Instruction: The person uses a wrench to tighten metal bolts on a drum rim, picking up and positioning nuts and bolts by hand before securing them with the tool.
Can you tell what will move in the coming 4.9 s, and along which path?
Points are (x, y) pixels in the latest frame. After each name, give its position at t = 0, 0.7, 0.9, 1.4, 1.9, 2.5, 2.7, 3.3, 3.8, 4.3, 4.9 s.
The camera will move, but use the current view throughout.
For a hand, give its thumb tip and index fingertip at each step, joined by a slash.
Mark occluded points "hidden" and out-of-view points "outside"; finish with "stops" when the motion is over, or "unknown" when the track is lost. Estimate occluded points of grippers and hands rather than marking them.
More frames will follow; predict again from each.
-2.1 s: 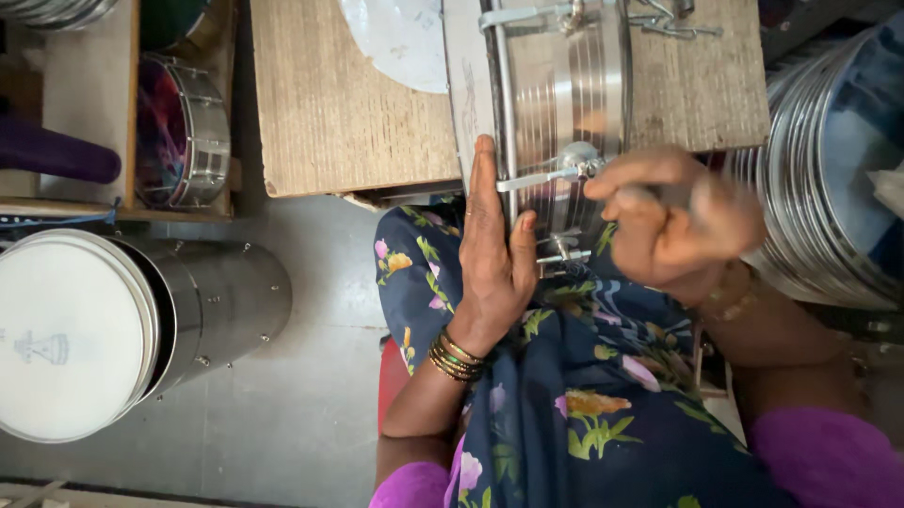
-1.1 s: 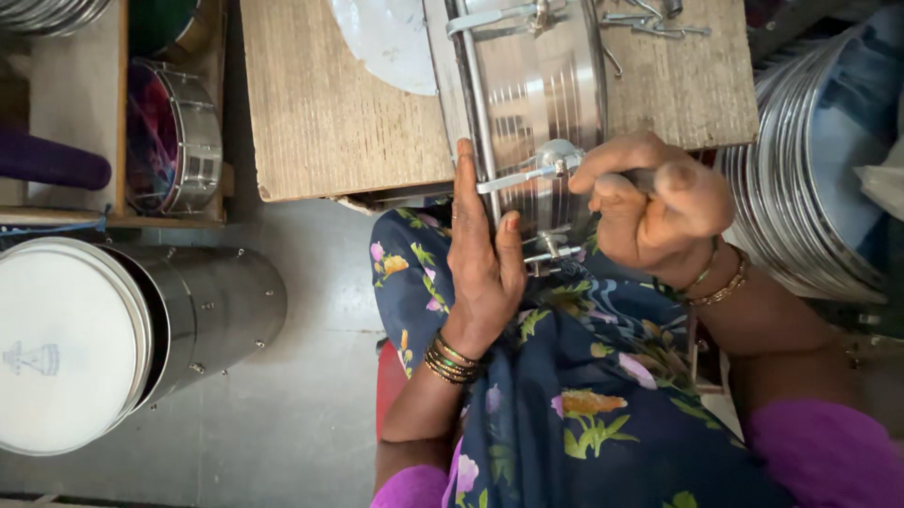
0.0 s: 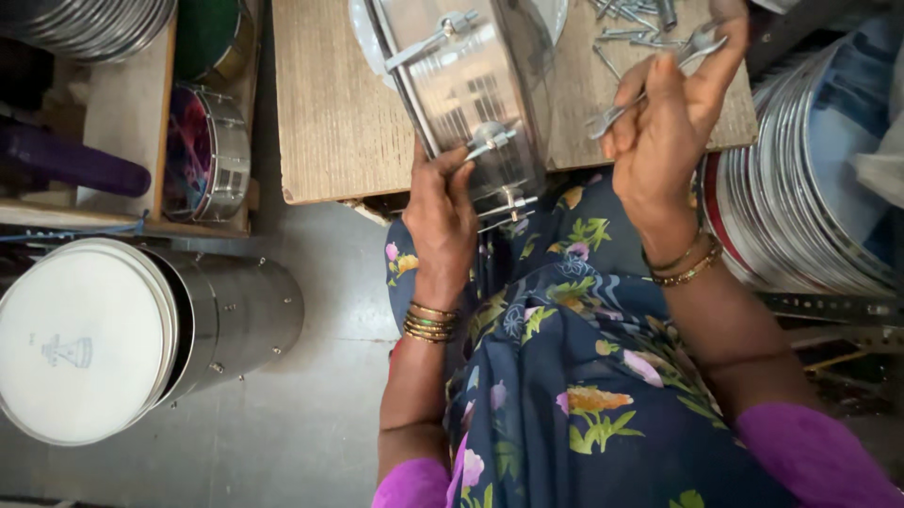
shiny steel drum with white head: (463, 82) (524, 88) (524, 99) (529, 102) (515, 100) (520, 96) (514, 93) (520, 96) (519, 97) (512, 98) (508, 93)
steel wrench: (654, 87) (670, 80) (652, 99) (647, 101) (695, 91) (628, 69) (579, 53) (581, 57) (663, 89) (588, 62) (578, 56)
left hand: (463, 165)/(451, 156) (491, 147)/(454, 107) (484, 150)/(441, 90) (508, 161)/(468, 137) (494, 161)/(453, 118) (496, 159)/(457, 127) (493, 154)/(454, 127) (496, 162)/(455, 132) (498, 163)/(458, 139) (488, 161)/(446, 139) (479, 157)/(439, 134)
right hand: (675, 61)/(725, 14) (659, 83)/(740, 7) (640, 101)/(720, 25) (633, 106)/(710, 31) (675, 100)/(800, 38) (599, 66)/outside (609, 8)/outside (577, 15)/outside (642, 99)/(701, 29) (588, 36)/outside (584, 39)/outside

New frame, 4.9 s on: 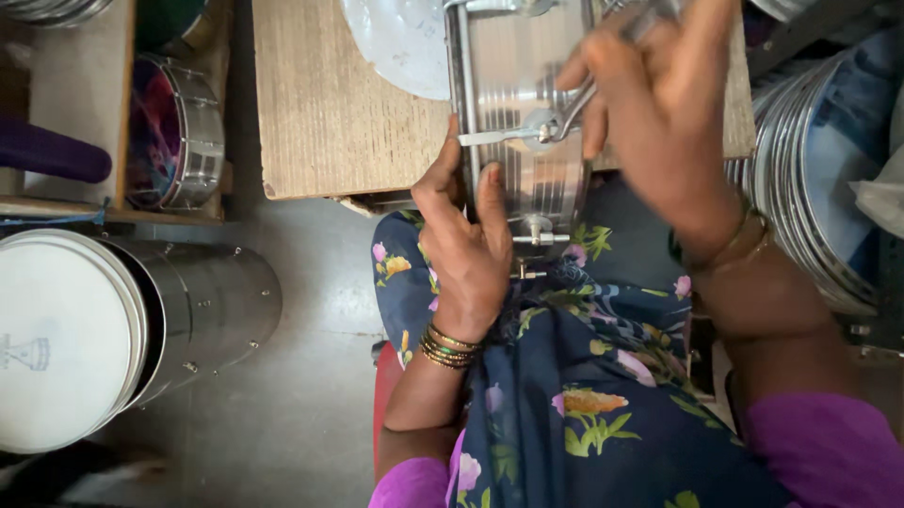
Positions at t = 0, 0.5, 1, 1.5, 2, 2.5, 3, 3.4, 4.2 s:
steel wrench: (600, 71) (592, 154) (621, 162) (649, 67) (589, 60) (584, 68) (592, 100) (638, 131) (594, 105)
right hand: (609, 53)/outside (563, 157)/(589, 128) (580, 158)/(606, 151) (634, 63)/(646, 2) (597, 9)/outside (578, 36)/outside (577, 103)/(578, 43) (606, 112)/(643, 38) (568, 101)/(581, 59)

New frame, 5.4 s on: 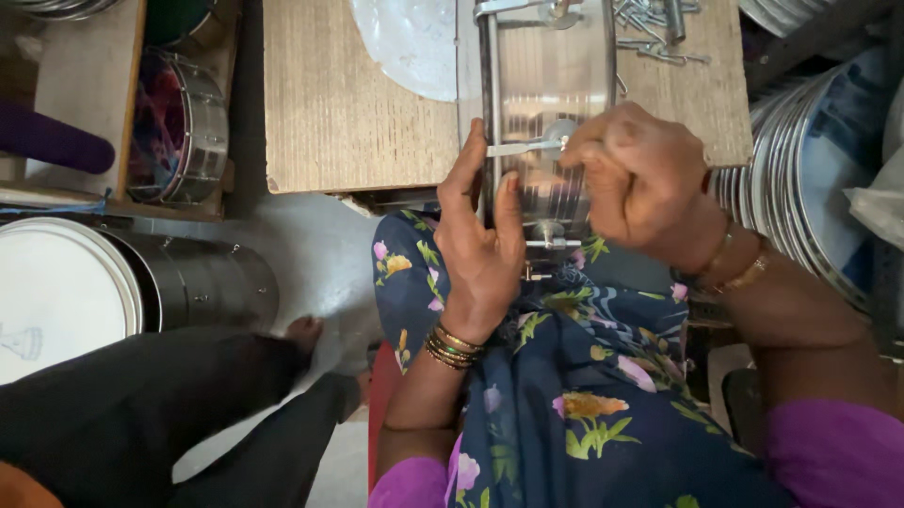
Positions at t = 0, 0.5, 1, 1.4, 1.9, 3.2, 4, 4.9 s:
shiny steel drum with white head: (540, 109) (538, 112) (538, 115) (536, 118) (539, 124) (510, 185) (464, 190) (490, 206)
steel wrench: (605, 141) (667, 71) (594, 85) (592, 77) (589, 79) hidden hidden hidden
left hand: (510, 177)/(473, 138) (508, 178)/(472, 140) (513, 177)/(477, 139) (511, 182)/(475, 144) (514, 182)/(474, 140) (542, 195)/(504, 156) (554, 238)/(533, 206) (558, 247)/(515, 208)
right hand: (600, 125)/(625, 74) (640, 69)/outside (589, 54)/outside (583, 44)/outside (579, 50)/outside (549, 167)/(550, 181) (447, 243)/(455, 249) (454, 183)/(459, 183)

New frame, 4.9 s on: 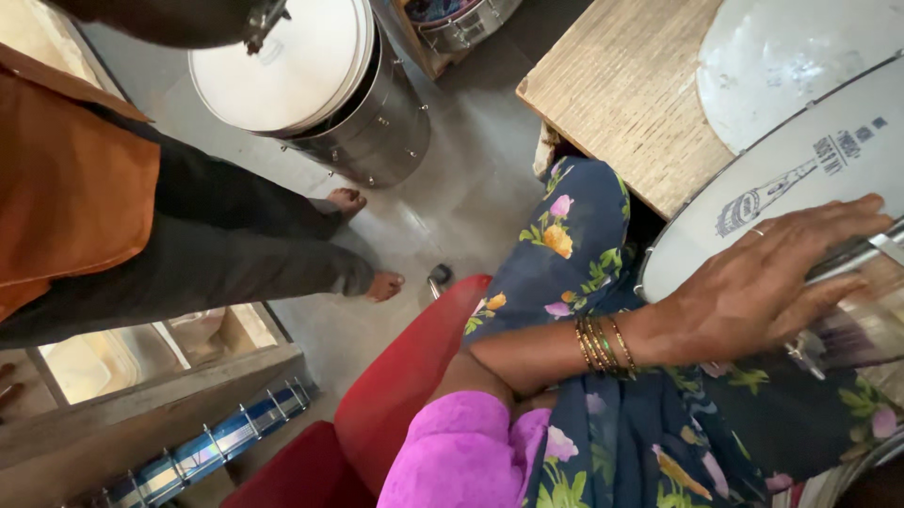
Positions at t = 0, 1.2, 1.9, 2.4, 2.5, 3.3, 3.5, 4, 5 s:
shiny steel drum with white head: (812, 219) outside (899, 194) (901, 177) outside (871, 168) (884, 174) (897, 179) (876, 202)
left hand: (851, 295)/(851, 236) (837, 255)/(838, 194) (854, 278)/(860, 209) (810, 218)/(816, 154) (815, 219)/(822, 153) (795, 198)/(786, 131) (818, 195)/(803, 131) (830, 201)/(825, 134) (796, 254)/(801, 224)
right hand: (762, 178)/(756, 181) outside outside outside outside outside (901, 352)/outside outside outside

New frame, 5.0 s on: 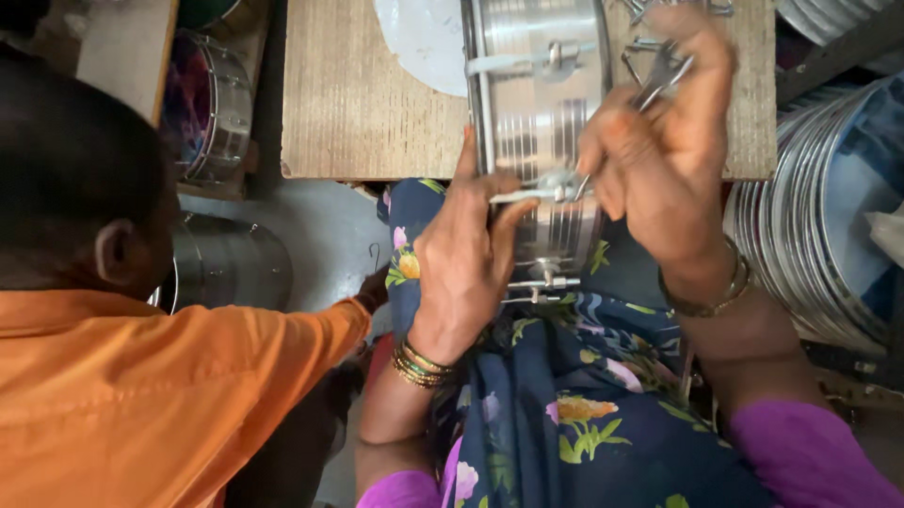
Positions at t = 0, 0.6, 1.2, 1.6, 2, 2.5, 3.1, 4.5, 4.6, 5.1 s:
shiny steel drum with white head: (540, 134) (550, 122) (562, 111) (565, 105) (562, 111) (568, 114) (566, 112) (585, 115) (585, 111) (588, 108)
steel wrench: (638, 106) (688, 192) (755, 105) (692, 113) (743, 87) (662, 82) (702, 98) (711, 192) (697, 194) (684, 199)
left hand: (524, 203)/(499, 186) (525, 187)/(475, 118) (533, 173)/(493, 103) (539, 169)/(500, 97) (536, 179)/(498, 106) (544, 179)/(505, 103) (539, 175)/(500, 99) (558, 188)/(555, 172) (556, 183)/(556, 161) (568, 182)/(564, 159)
right hand: (621, 112)/(667, 20) (655, 192)/(735, 170) (710, 105)/(805, 26) (662, 116)/(716, 50) (696, 77)/outside (655, 71)/outside (664, 110)/(716, 27) (674, 195)/(752, 156) (664, 207)/(732, 166) (658, 162)/(661, 96)

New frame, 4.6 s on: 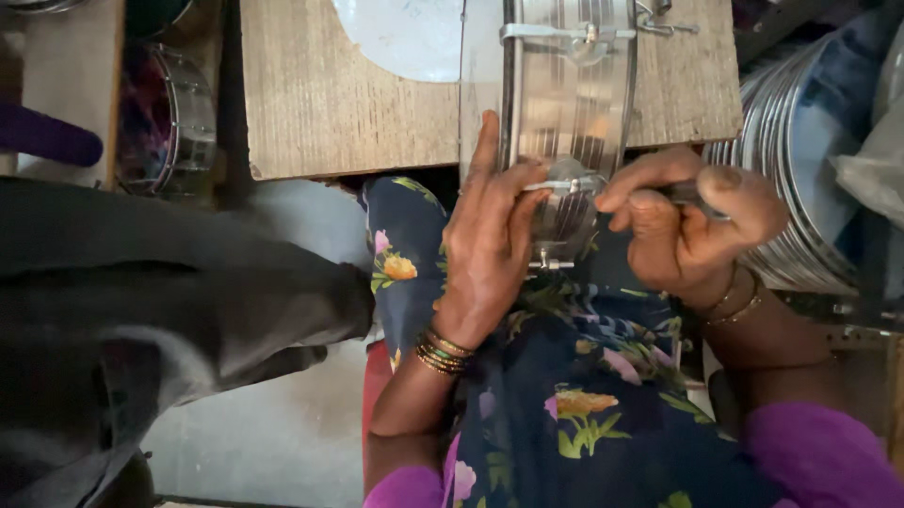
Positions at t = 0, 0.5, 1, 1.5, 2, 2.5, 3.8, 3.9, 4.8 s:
shiny steel drum with white head: (554, 113) (557, 110) (557, 111) (545, 110) (545, 109) (549, 86) (511, 109) (500, 106) (515, 95)
steel wrench: (675, 193) (663, 201) (676, 211) (641, 102) (617, 103) (599, 51) (585, 77) (583, 73) (605, 24)
left hand: (532, 188)/(530, 167) (545, 186)/(538, 164) (549, 186)/(543, 169) (539, 179)/(535, 162) (539, 178)/(531, 159) (538, 218)/(518, 210) (528, 156)/(505, 148) (507, 161)/(494, 153) (530, 219)/(511, 198)
right hand: (644, 207)/(708, 165) (632, 165)/(629, 96) (649, 240)/(709, 216) (626, 95)/outside (612, 98)/(636, 3) outside/(581, 26) (575, 53)/outside (590, 53)/outside outside

